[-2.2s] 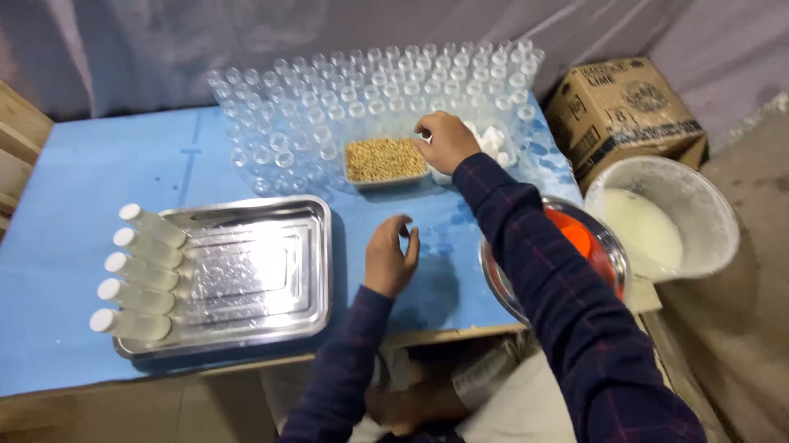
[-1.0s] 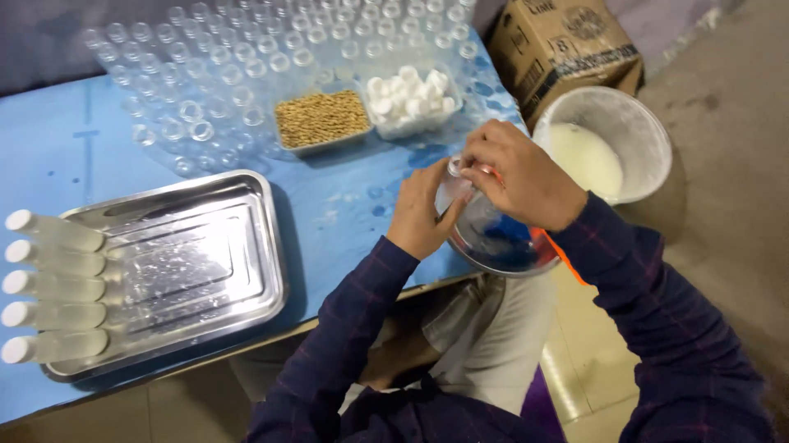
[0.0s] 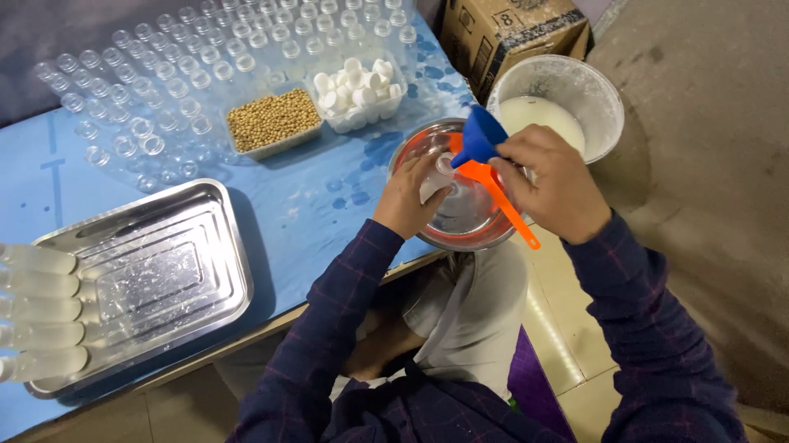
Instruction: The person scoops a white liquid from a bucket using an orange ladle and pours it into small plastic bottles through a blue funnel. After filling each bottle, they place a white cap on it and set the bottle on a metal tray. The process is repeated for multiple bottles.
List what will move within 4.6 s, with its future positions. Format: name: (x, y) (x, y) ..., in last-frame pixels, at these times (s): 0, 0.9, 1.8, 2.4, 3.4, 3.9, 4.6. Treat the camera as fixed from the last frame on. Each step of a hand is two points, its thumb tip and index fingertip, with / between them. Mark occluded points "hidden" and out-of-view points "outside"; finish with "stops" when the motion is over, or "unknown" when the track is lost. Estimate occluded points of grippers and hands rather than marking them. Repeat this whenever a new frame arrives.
small clear plastic bottle: (435, 180) (453, 183) stops
blue funnel: (478, 137) (468, 149) (473, 158) stops
orange ladle: (499, 199) (526, 151) (561, 114) (560, 134) (553, 132) (526, 137) (527, 128)
left hand: (448, 186)/(441, 152) (468, 182)/(457, 161) (468, 182)/(460, 156) (465, 183)/(456, 173) stops
right hand: (493, 162)/(496, 156) (554, 179)/(560, 175) (560, 115)/(562, 123) (564, 126)/(570, 133) (554, 128)/(559, 131) (525, 136)/(529, 148) (527, 125)/(532, 133)

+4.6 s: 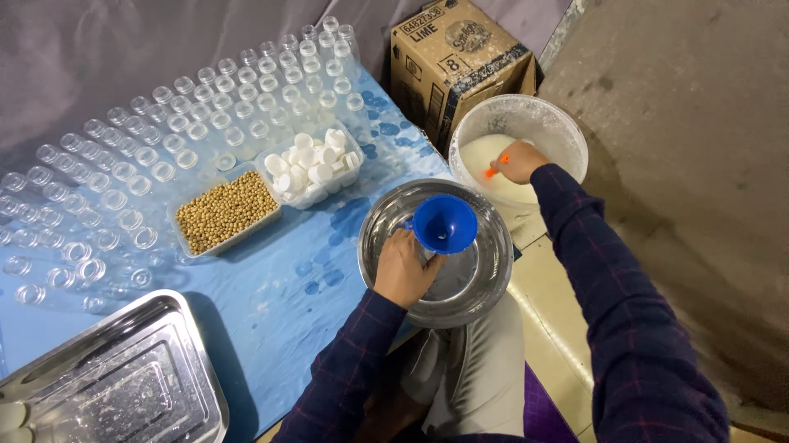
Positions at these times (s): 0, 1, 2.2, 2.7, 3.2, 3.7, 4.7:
small clear plastic bottle: (427, 253) (429, 252) (434, 245) stops
blue funnel: (444, 225) (443, 222) (447, 213) (446, 213) (447, 213) (449, 207) (451, 218)
orange ladle: (494, 170) (528, 173) (592, 158) (553, 196) (517, 226) (517, 218) (505, 239)
left hand: (444, 253)/(429, 241) (447, 250)/(432, 236) (449, 241)/(436, 233) (449, 242)/(438, 235) (451, 243)/(434, 237) (451, 242)/(435, 216) (443, 244)/(432, 243)
right hand: (493, 166)/(500, 171) (537, 156)/(535, 156) (642, 149)/(616, 155) (614, 178)/(579, 187) (562, 212)/(538, 212) (559, 212)/(540, 208) (544, 251)/(528, 234)

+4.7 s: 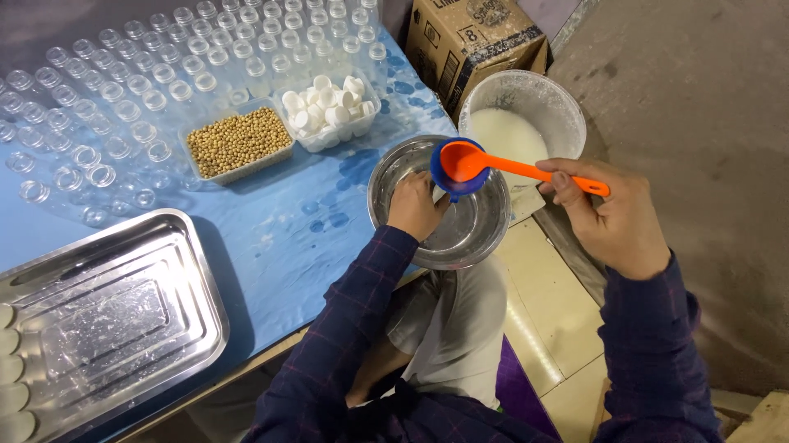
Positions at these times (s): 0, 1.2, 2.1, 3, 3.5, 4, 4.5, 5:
orange ladle: (520, 169) (561, 132) (520, 158) (518, 147) (518, 134) (536, 132) (536, 126) (543, 125)
right hand: (555, 179)/(541, 166) (597, 146)/(585, 140) (519, 152)/(520, 165) (521, 135)/(517, 150) (537, 122)/(527, 128) (549, 120)/(541, 136) (567, 116)/(552, 129) (578, 117)/(562, 124)

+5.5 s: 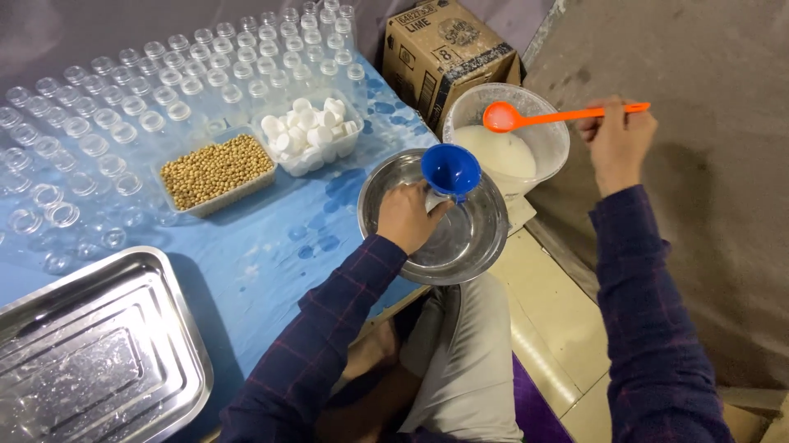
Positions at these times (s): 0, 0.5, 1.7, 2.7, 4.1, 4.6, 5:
orange ladle: (562, 117) (559, 133) (516, 161) (534, 170) (510, 176) (526, 179) (505, 175)
left hand: (449, 202)/(430, 203) (450, 201)/(434, 190) (450, 201)/(433, 193) (449, 201)/(438, 185) (448, 200)/(428, 207) stops
right hand: (608, 103)/(586, 111) (625, 111)/(590, 126) (561, 142)/(540, 150) (578, 153)/(559, 161) (550, 168)/(535, 166) (565, 176)/(550, 177) (543, 178)/(531, 173)

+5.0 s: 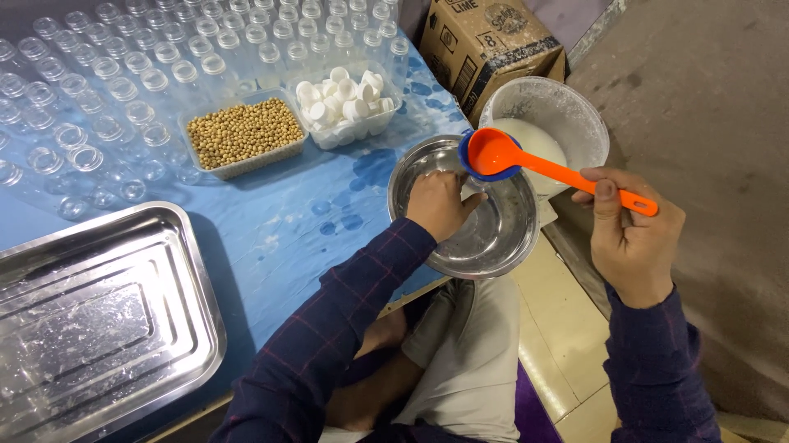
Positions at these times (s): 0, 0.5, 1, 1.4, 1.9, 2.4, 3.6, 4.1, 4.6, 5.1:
orange ladle: (558, 174) (560, 178) (557, 187) (572, 186) (571, 136) (540, 147) (522, 145) (537, 169) (516, 152) (524, 150)
right hand: (603, 182)/(587, 176) (607, 188)/(589, 180) (598, 208)/(585, 198) (619, 212)/(603, 200) (593, 129)/(588, 135) (542, 142)/(542, 147) (528, 133)/(533, 143) (539, 154)/(552, 157) (512, 148)/(516, 165) (523, 144)/(531, 145)

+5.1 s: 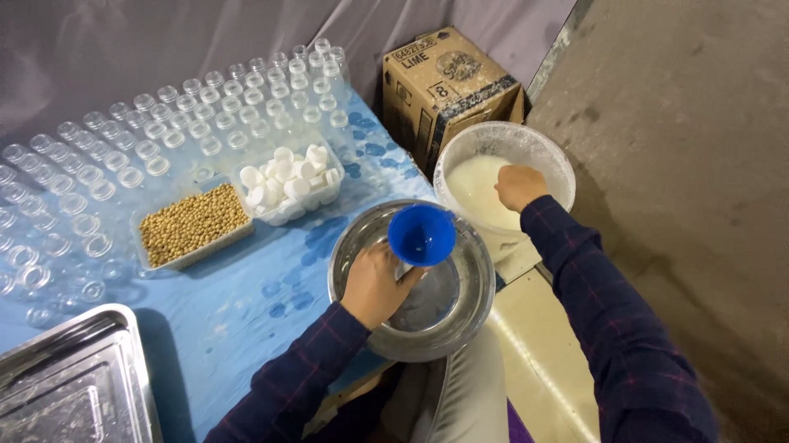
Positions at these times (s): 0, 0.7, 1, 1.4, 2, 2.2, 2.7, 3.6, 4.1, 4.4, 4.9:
small clear plastic bottle: (403, 268) (409, 264) (409, 263) (410, 263) (412, 262) (413, 262) (414, 261) (421, 257) stops
blue funnel: (422, 235) (425, 233) (426, 230) (427, 230) (430, 230) (431, 229) (432, 228) (438, 224) stops
orange ladle: (489, 199) (499, 196) (511, 181) (507, 180) (516, 178) (524, 183) (539, 218) (592, 222) (542, 235) (509, 245) (493, 265)
left hand: (426, 265)/(405, 268) (425, 269)/(406, 265) (423, 268)/(408, 260) (423, 270)/(407, 256) (424, 269)/(407, 253) (426, 268)/(408, 252) (426, 269)/(410, 251) (434, 261)/(416, 247) (433, 262)/(418, 243) (433, 262)/(416, 249) (435, 261)/(412, 260)
right hand: (496, 186)/(507, 186) (512, 183)/(510, 190) (527, 176)/(519, 181) (537, 172)/(525, 176) (549, 173)/(535, 175) (560, 179)/(546, 180) (580, 212)/(566, 216) (660, 230)/(628, 229) (620, 236)/(582, 242) (577, 240)/(546, 247) (552, 262)/(529, 263)

